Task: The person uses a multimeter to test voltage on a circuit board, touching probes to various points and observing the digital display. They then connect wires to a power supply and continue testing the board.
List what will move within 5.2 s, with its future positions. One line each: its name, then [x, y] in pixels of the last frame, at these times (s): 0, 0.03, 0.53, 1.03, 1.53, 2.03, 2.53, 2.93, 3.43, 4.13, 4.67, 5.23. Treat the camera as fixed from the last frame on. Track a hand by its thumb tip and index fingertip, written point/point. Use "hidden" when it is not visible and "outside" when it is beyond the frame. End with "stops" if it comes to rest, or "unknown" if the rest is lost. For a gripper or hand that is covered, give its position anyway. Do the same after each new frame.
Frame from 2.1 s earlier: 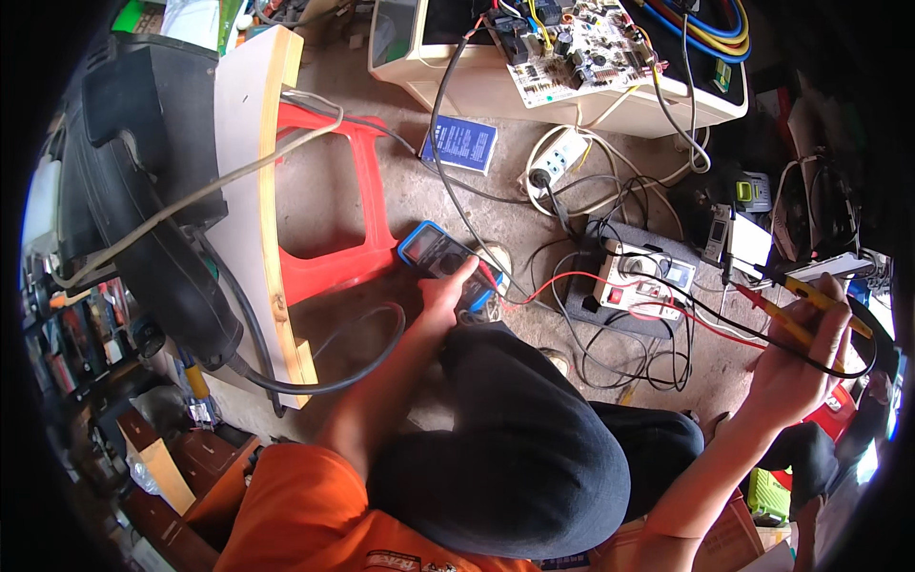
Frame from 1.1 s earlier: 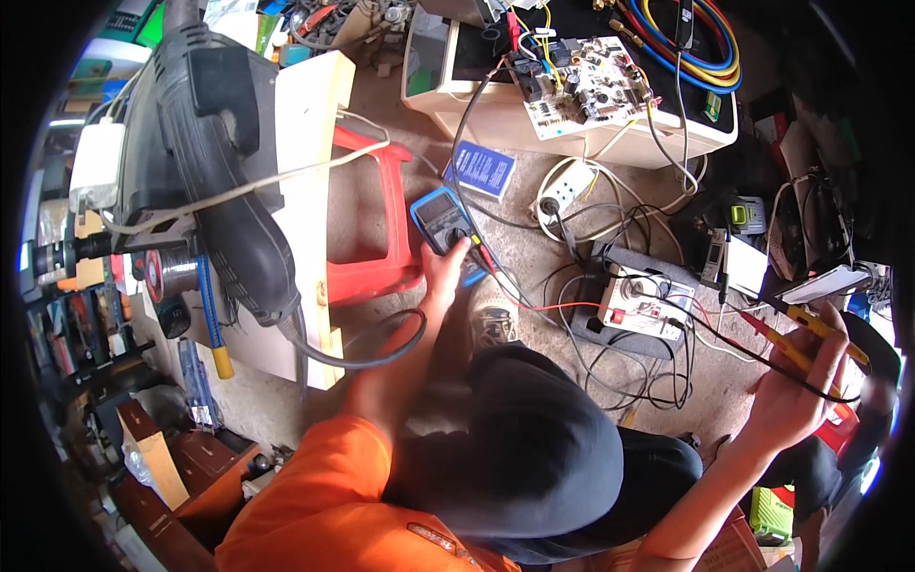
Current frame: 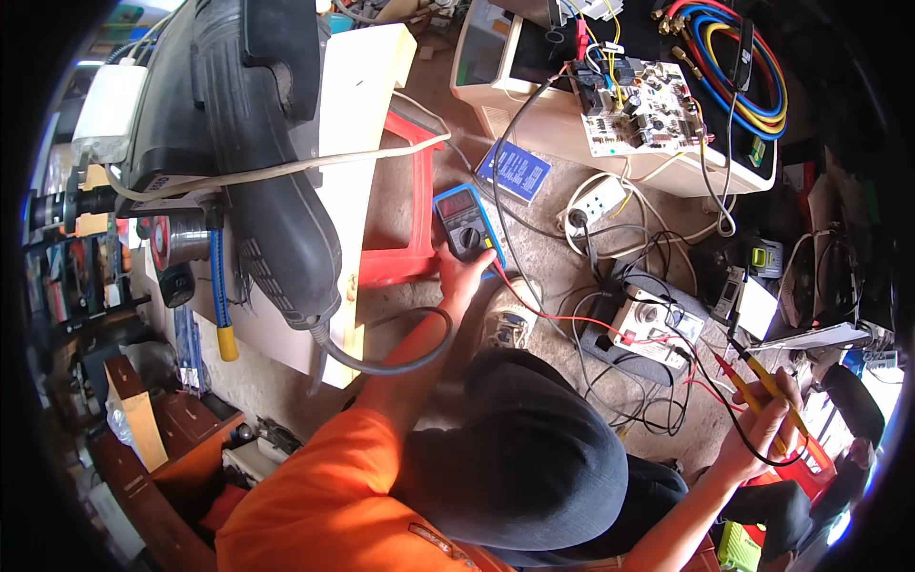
yellow test probe with red tip and lead: [741, 386] [739, 383] [682, 338] [633, 314] [720, 275] [665, 231] [644, 198] [642, 188] [639, 183] [646, 179] [646, 174] [694, 226]
yellow test probe with black tip and lead: [766, 380] [765, 379] [675, 312] [613, 296] [545, 271] [588, 219] [589, 193] [594, 188] [594, 186] [603, 186] [605, 186] [604, 277]
left hand: [488, 253]/[456, 237] [488, 254]/[457, 239] [562, 311]/[558, 285] [596, 303]/[607, 265] [567, 276]/[567, 253] [612, 208]/[612, 175] [607, 184]/[597, 161] [613, 178]/[604, 156] [610, 174]/[603, 152] [616, 180]/[608, 155] [618, 177]/[610, 153] [624, 272]/[617, 236]
right hand: [779, 409]/[776, 369] [778, 408]/[774, 368] [670, 329]/[669, 305] [619, 308]/[613, 281] [722, 287]/[729, 263] [675, 244]/[672, 216] [637, 204]/[647, 187] [633, 195]/[647, 174] [633, 186]/[643, 165] [642, 183]/[649, 159] [644, 184]/[652, 159] [703, 251]/[703, 233]

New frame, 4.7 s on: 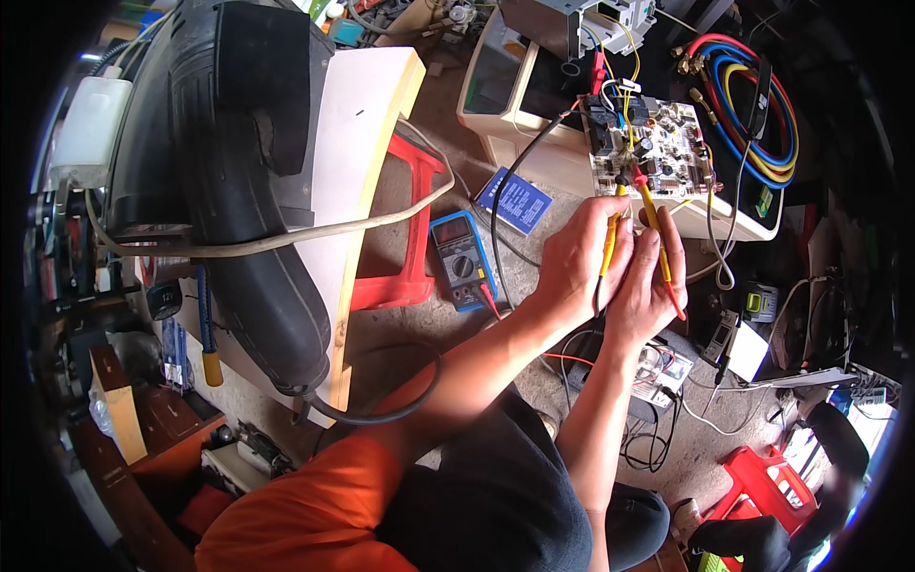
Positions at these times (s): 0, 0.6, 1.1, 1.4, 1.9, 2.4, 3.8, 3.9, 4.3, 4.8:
yellow test probe with red tip and lead: [653, 225] [697, 288] [649, 430] [678, 421] [680, 421] [684, 421] [706, 398] [713, 395] [729, 437] hidden
yellow test probe with black tip and lead: [610, 235] [600, 329] [636, 392] [683, 394] [686, 397] [688, 396] [708, 378] [715, 380] [716, 409] [632, 490]
left hand: [624, 226]/[619, 201] [621, 324]/[618, 291] [621, 419]/[630, 401] [492, 291]/[488, 291] [469, 260]/[461, 262] [467, 258]/[461, 264] [553, 329]/[555, 312] [600, 336]/[608, 315] [685, 395]/[703, 382] [654, 523]/[680, 478]
right hand: [650, 234]/[660, 209] [703, 314]/[704, 295] [634, 421]/[640, 385] [697, 410]/[702, 393] [702, 411]/[704, 392] [705, 410]/[708, 391] [712, 401]/[721, 383] [719, 398]/[727, 380] [701, 414]/[716, 398] unknown

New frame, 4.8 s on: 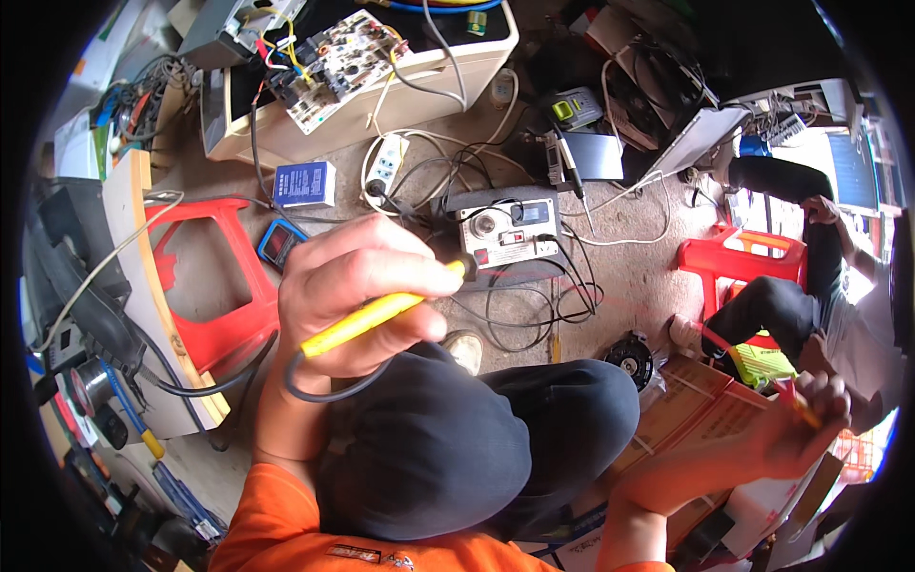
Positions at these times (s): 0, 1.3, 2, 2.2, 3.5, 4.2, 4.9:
yellow test probe with red tip and lead: [803, 410] [579, 259] [584, 250] [585, 249] [586, 255] [610, 255] [414, 110]
yellow test probe with black tip and lead: [375, 315] [533, 265] [559, 251] [560, 251] [559, 253] [563, 246] [301, 186]
left hand: [456, 340]/[448, 275] [537, 266]/[536, 259] [556, 258]/[549, 260] [556, 258]/[549, 258] [556, 259]/[548, 256] [564, 275]/[560, 266] [312, 164]/[299, 152]
right hand: [837, 427]/[837, 400] [575, 252]/[574, 251] [577, 249]/[574, 250] [578, 249]/[575, 251] [577, 252]/[573, 253] [619, 254]/[614, 251] [427, 126]/[406, 93]

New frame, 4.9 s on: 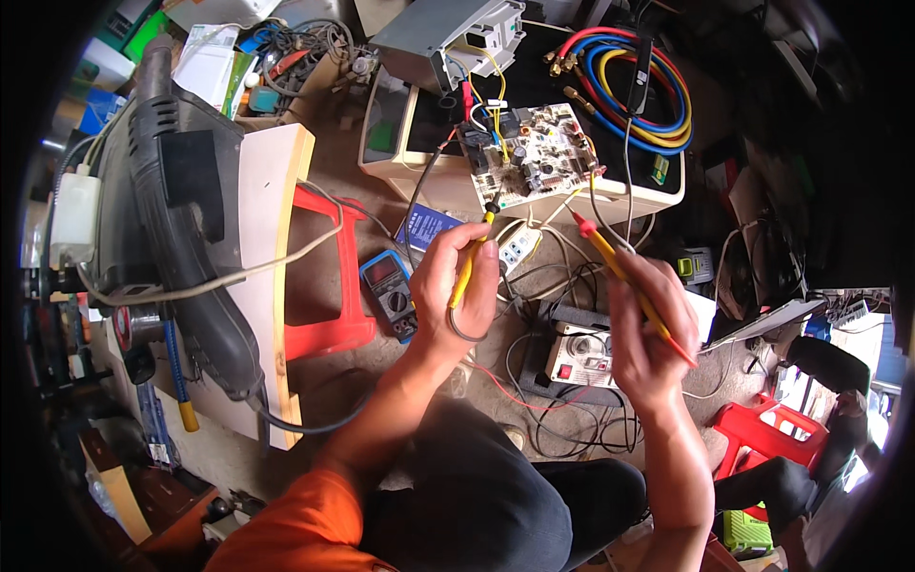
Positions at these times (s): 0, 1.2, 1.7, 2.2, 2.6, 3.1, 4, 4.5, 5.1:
yellow test probe with red tip and lead: [619, 269] [554, 217] [557, 210] [553, 209] [553, 209] [552, 214] [571, 323] [606, 313] [570, 300]
yellow test probe with black tip and lead: [469, 262] [496, 240] [507, 235] [510, 235] [510, 235] [504, 241] [533, 316] [602, 293] [564, 304]
left hand: [488, 247]/[480, 229] [510, 222]/[504, 202] [515, 224]/[511, 200] [517, 226]/[512, 200] [516, 225]/[511, 200] [514, 227]/[509, 201] [558, 320]/[558, 281] [511, 345]/[510, 310] [522, 314]/[521, 272]
right hand: [620, 285]/[623, 253] [548, 222]/[545, 186] [549, 215]/[548, 182] [549, 212]/[549, 180] [550, 211]/[549, 180] [548, 217]/[547, 183] [555, 319]/[548, 294] [554, 303]/[560, 286] [518, 314]/[515, 297]

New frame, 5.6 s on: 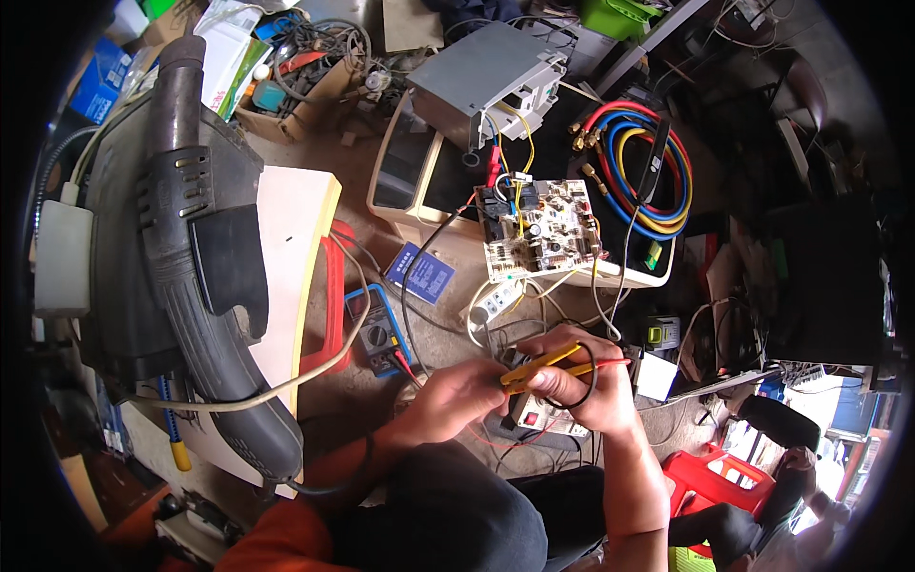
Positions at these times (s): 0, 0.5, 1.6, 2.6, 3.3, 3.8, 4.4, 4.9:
yellow test probe with red tip and lead: [558, 375] [505, 376] [562, 378] [568, 385] [462, 365] [449, 355] [467, 375] [467, 375]
yellow test probe with black tip and lead: [543, 362] [501, 381] [574, 389] [573, 395] [446, 364] [441, 339] [456, 338] [456, 338]
left hand: [499, 396]/[509, 384] [474, 392]/[481, 375] [377, 362]/[368, 350] [372, 327]/[369, 332] [460, 388]/[468, 370] [452, 354]/[454, 350] [460, 362]/[456, 340] [448, 383]/[451, 378]
right hand: [526, 381]/[523, 369] [593, 411]/[593, 410] [563, 352]/[541, 366] [554, 357]/[537, 371] [557, 483]/[587, 441] [534, 448]/[546, 425] [495, 438]/[521, 406] [578, 401]/[576, 401]

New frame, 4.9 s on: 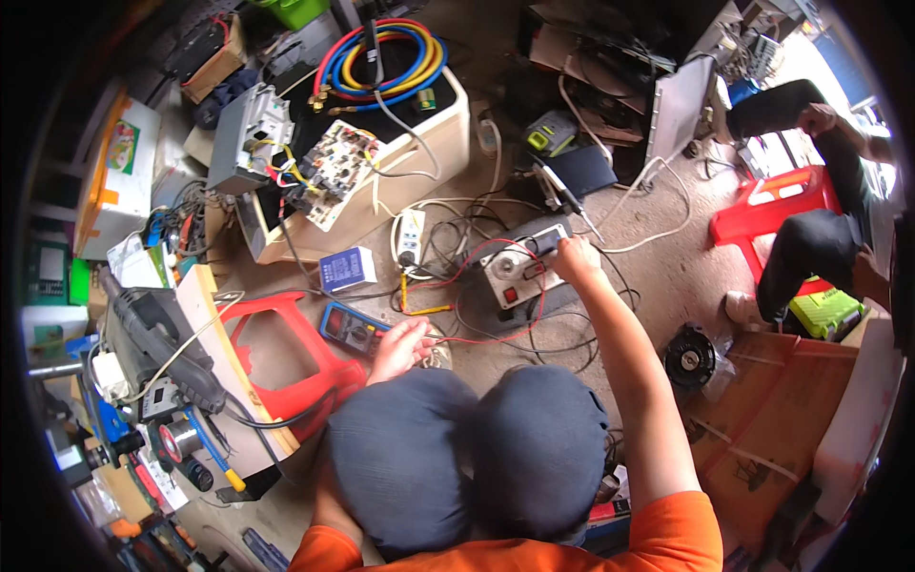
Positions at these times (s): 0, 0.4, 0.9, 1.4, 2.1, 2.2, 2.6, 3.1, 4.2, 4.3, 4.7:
circuit board with green underside and attached wires: [332, 173] [332, 173] [332, 173] [332, 173] [332, 173] [332, 173] [332, 173] [341, 176] [298, 151] stops
left hand: [419, 324]/[425, 320] [430, 326]/[436, 329] [433, 327]/[440, 329] [503, 342]/[511, 298] [502, 333]/[503, 312] [474, 308]/[470, 300] [356, 248]/[336, 244] [346, 239]/[336, 236] [266, 196]/[265, 195] [260, 185]/[261, 183] [245, 171]/[249, 172]
right hand: [558, 251]/[562, 252] [555, 247]/[560, 249] [561, 256]/[561, 250] [567, 265]/[568, 256] [569, 278]/[561, 251] [524, 266]/[524, 247] [392, 209]/[400, 188] [404, 149]/[414, 147] [335, 87]/[337, 80] [335, 92]/[338, 84] [318, 173]/[332, 141]

